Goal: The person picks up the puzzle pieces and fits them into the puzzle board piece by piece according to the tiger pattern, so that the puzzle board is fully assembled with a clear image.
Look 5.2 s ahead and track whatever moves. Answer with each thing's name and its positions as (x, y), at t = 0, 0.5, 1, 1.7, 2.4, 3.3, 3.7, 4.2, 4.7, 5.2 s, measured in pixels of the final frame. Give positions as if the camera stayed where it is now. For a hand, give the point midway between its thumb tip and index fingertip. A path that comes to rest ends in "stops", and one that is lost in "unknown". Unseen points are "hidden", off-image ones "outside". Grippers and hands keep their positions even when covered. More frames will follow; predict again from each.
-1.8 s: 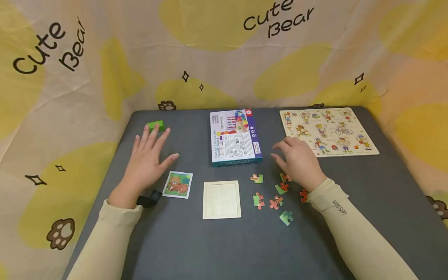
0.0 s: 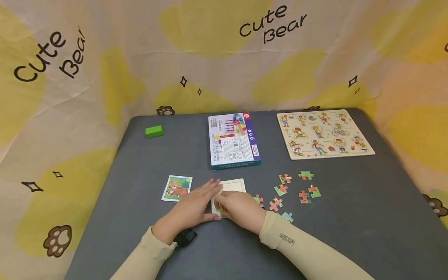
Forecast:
green and orange edge puzzle piece: (259, 200) (259, 200) (259, 200) (254, 196) (250, 193) (239, 181) (236, 180) (234, 191) (233, 195) (231, 202)
right hand: (217, 211) (225, 221) (219, 225) (242, 211) (252, 193) (234, 182) (229, 183) (228, 191) (226, 196) (228, 205)

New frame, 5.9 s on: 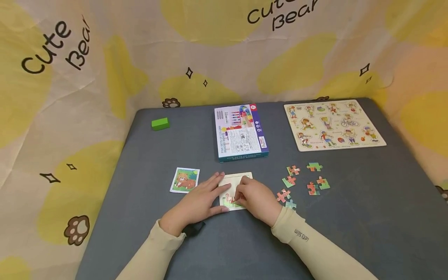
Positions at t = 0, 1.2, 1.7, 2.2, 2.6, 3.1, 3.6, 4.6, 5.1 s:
dark green corner puzzle piece: (290, 205) (290, 205) (290, 205) (291, 208) (289, 214) (248, 182) stops
right hand: (233, 201) (230, 218) (244, 228) (290, 213) (285, 214) (245, 182) (241, 196) (293, 173) (277, 196)

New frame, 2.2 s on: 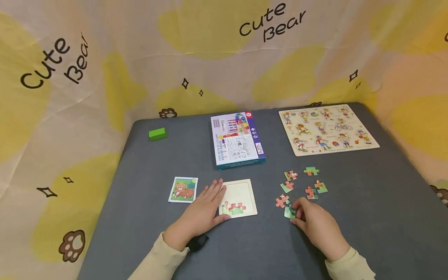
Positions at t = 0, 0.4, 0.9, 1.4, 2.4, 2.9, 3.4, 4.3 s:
dark green corner puzzle piece: (290, 212) (288, 218) (246, 188) stops
orange four-tab puzzle piece: (282, 201) (282, 201) (282, 201) (282, 201) (282, 201) (282, 201) (275, 193) (234, 194)
right hand: (289, 217) (284, 219) (243, 187) (240, 202) (290, 177) (276, 201) (269, 199) (229, 198)

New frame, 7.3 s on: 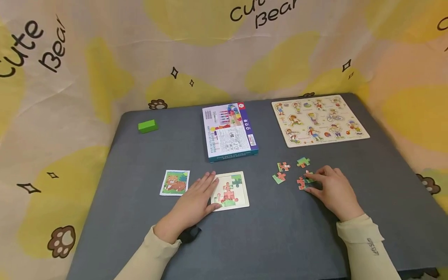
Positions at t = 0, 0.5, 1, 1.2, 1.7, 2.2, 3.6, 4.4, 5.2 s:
orange and teal edge puzzle piece: (303, 184) (296, 183) (275, 190) (246, 188) (237, 189) stops
tiger face puzzle piece: (283, 166) (283, 166) (283, 166) (283, 166) (283, 166) (283, 166) (279, 168) (279, 166) (219, 191)
right hand: (305, 183) (294, 188) (272, 193) (245, 190) (232, 194) (234, 196) (277, 171) (275, 168) (213, 197)

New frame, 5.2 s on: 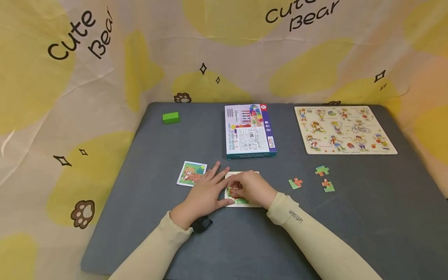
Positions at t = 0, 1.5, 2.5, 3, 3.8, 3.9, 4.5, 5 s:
green and orange corner puzzle piece: (295, 184) (295, 184) (295, 184) (295, 182) (293, 183) (293, 183) (269, 184) (255, 193)
right hand: (227, 192) (232, 198) (237, 199) (286, 181) (291, 184) (290, 184) (267, 184) (254, 196)

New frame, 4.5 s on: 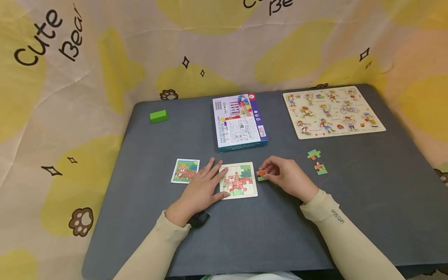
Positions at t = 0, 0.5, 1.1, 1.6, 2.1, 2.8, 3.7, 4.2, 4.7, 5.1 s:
green and orange corner puzzle piece: (262, 175) (249, 185) (250, 187) (247, 189) stops
green puzzle piece with orange tab: (321, 168) (321, 168) (321, 168) (321, 168) (321, 168) (311, 166) (237, 166) (235, 171) stops
right hand: (260, 175) (248, 188) (247, 189) (246, 192) (268, 179) (305, 169) (234, 166) (233, 171) (234, 170) (235, 166)

